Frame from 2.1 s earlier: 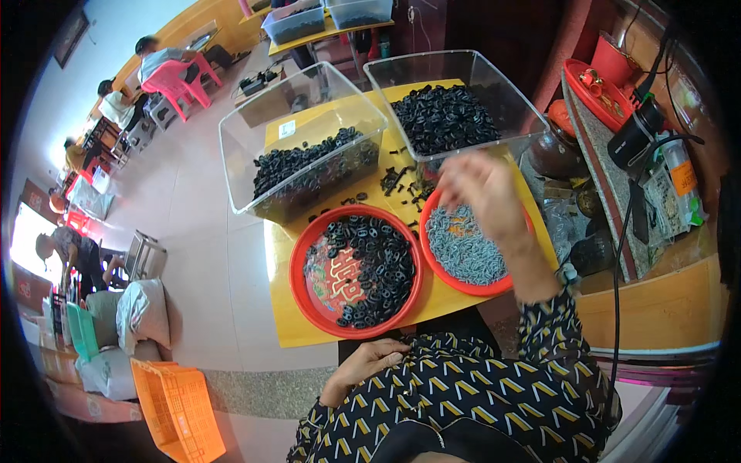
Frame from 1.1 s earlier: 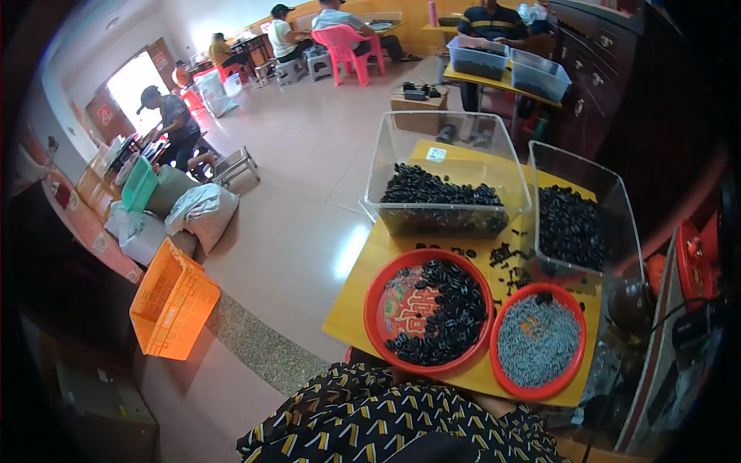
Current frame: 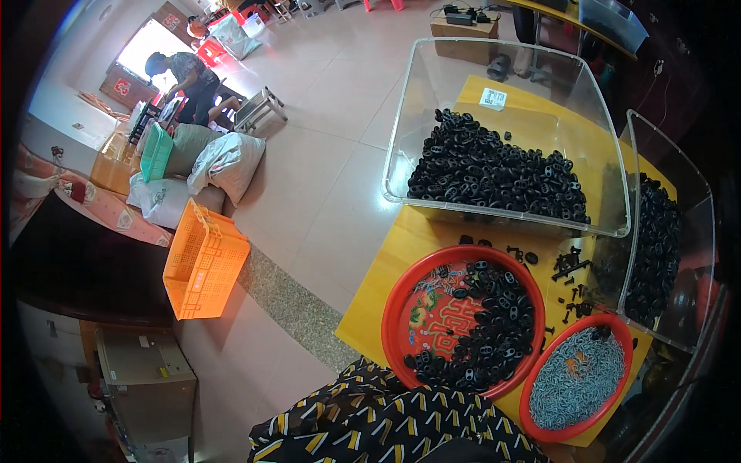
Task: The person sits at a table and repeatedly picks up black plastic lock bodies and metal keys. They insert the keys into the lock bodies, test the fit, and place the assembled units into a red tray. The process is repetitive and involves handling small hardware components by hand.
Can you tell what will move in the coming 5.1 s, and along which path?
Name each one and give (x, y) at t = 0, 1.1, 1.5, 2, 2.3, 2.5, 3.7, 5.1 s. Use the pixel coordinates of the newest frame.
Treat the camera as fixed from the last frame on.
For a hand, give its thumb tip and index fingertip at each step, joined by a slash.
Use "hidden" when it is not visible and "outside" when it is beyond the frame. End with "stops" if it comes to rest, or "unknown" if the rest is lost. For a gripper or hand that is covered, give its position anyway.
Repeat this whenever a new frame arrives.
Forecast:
left hand: (438, 352)/(436, 344) (433, 367)/(429, 358) (430, 366)/(426, 357) (436, 367)/(432, 357) (431, 367)/(427, 357) (429, 366)/(424, 356) (442, 365)/(437, 355) (442, 362)/(442, 353)

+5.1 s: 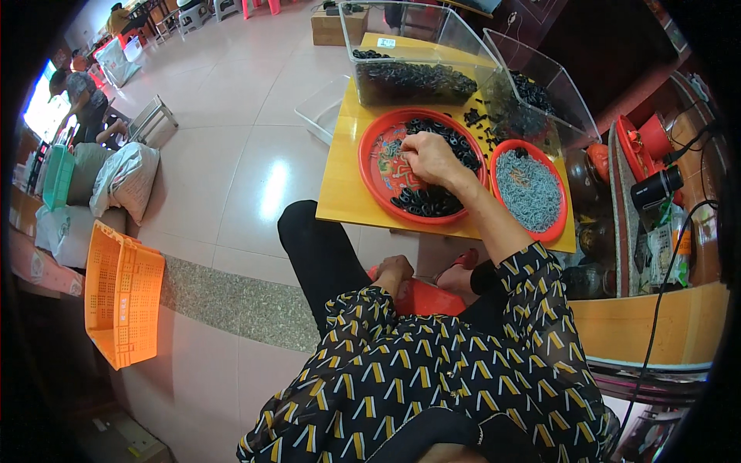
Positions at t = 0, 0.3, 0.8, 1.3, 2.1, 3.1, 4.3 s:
small black plastic plunger: hidden hidden hidden hidden (447, 163) (441, 151) (433, 158)
left hand: (405, 270)/(400, 266) (408, 270)/(405, 267) (408, 270)/(405, 268) (433, 283)/(424, 278) (386, 178)/(384, 170) (439, 150)/(439, 147) (405, 142)/(403, 143)
right hand: (408, 151)/(407, 150) (442, 150)/(438, 145) (448, 159)/(443, 155) (441, 167)/(437, 161) (453, 168)/(456, 163) (444, 153)/(440, 156) (438, 160)/(437, 160)

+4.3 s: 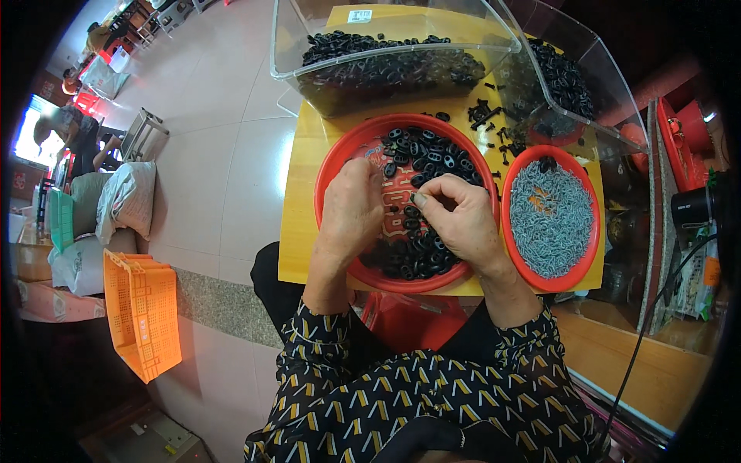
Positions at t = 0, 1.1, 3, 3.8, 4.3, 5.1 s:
small black plastic plunger: (415, 196) (428, 190) (448, 175) (453, 173) (450, 184) (439, 180)
black oval lock body: hidden hidden hidden hidden (436, 188) (417, 181)
left hand: (376, 174)/(374, 173) (413, 182)/(415, 191) (396, 166)/(394, 158) (408, 168)/(412, 161) (436, 196)/(440, 182) (419, 190)/(422, 166)
right hand: (422, 198)/(422, 197) (437, 193)/(429, 182) (456, 177)/(449, 169) (461, 175)/(455, 168) (460, 183)/(453, 179) (447, 184)/(441, 183)

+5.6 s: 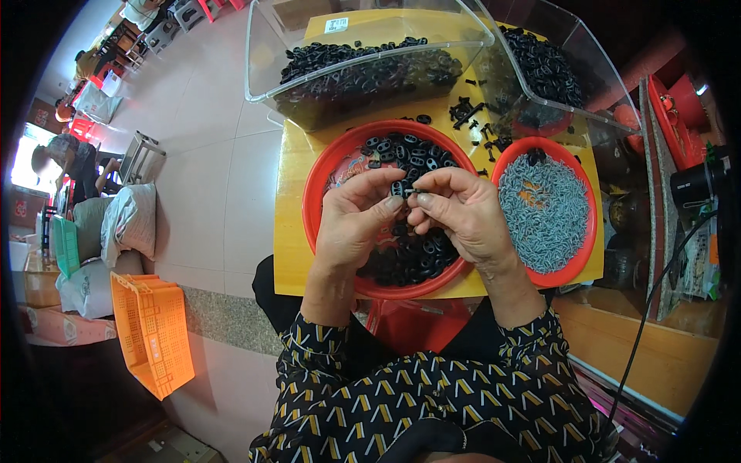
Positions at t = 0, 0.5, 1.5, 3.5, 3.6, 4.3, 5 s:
small black plastic plunger: (411, 192) (415, 190) (417, 195) (409, 203) (407, 205) (417, 217) hidden
black oval lock body: (398, 190) (397, 191) (408, 199) (402, 205) (400, 207) (409, 219) hidden
left hand: (401, 199)/(402, 173) (399, 202)/(400, 175) (409, 208)/(410, 185) (401, 217)/(402, 189) (400, 219)/(400, 191) (407, 231)/(410, 202) (340, 199)/(338, 177)
right hand: (427, 192)/(417, 187) (427, 193)/(423, 187) (421, 199)/(418, 192) (417, 201)/(411, 201) (415, 203)/(410, 202) (429, 216)/(419, 214) (595, 74)/(580, 72)

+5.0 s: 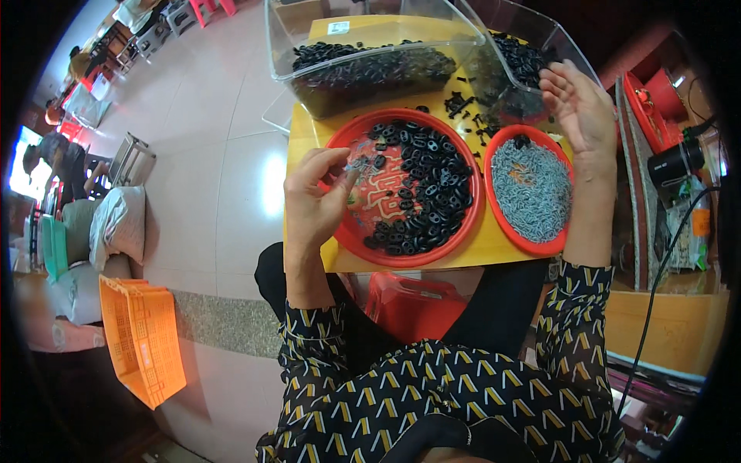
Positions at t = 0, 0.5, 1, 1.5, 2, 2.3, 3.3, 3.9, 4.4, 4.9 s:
small black plastic plunger: hidden hidden hidden hidden (392, 167) (395, 162) (397, 170) (407, 175) stops
left hand: (352, 174)/(350, 154) (353, 178)/(357, 171) (369, 182)/(368, 175) (368, 183)/(366, 169) (389, 181)/(387, 168) (378, 173)/(377, 166) (383, 169)/(387, 173) (407, 183)/(406, 186) (392, 180)/(392, 177) (394, 181)/(394, 181)
right hand: (567, 64)/(555, 63) (414, 173)/(412, 166) (403, 169)/(400, 166) (406, 159)/(409, 153) (395, 170)/(395, 172) (403, 170)/(397, 167) (404, 174)/(399, 165) (412, 176)/(400, 171) (413, 179)/(404, 170) (411, 184)/(410, 177)

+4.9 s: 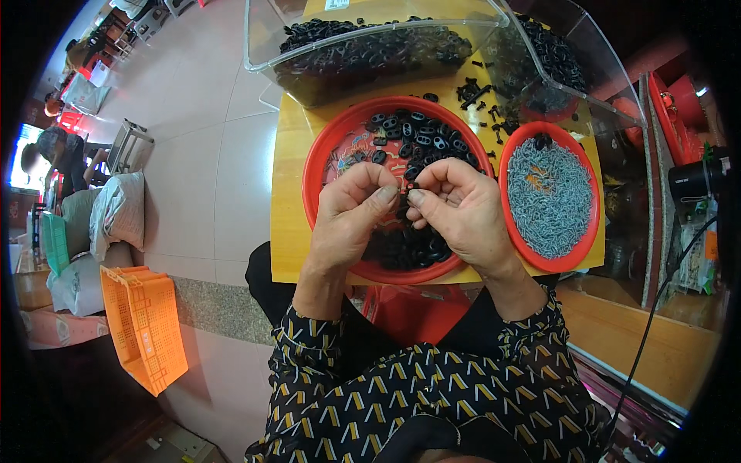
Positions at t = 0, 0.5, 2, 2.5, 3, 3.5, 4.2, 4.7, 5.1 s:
small black plastic plunger: (411, 189) (409, 190) (432, 167) (426, 171) (423, 173) (420, 181) (416, 186) (415, 186) (417, 193)
black oval lock body: hidden hidden (402, 198) (405, 189) (388, 178) (399, 186) (406, 192) (405, 190) (408, 197)
left hand: (394, 189)/(395, 188) (397, 194)/(398, 193) (391, 202)/(400, 192) (404, 200)/(409, 170) (387, 183)/(388, 163) (400, 196)/(400, 166) (408, 201)/(407, 172) (406, 198)/(408, 171) (405, 204)/(407, 178)
right hand: (416, 193)/(414, 185) (414, 196)/(413, 189) (439, 170)/(433, 163) (436, 170)/(427, 165) (434, 174)/(426, 174) (425, 184)/(426, 177) (420, 187)/(421, 185) (423, 188)/(416, 182) (425, 192)/(416, 183)

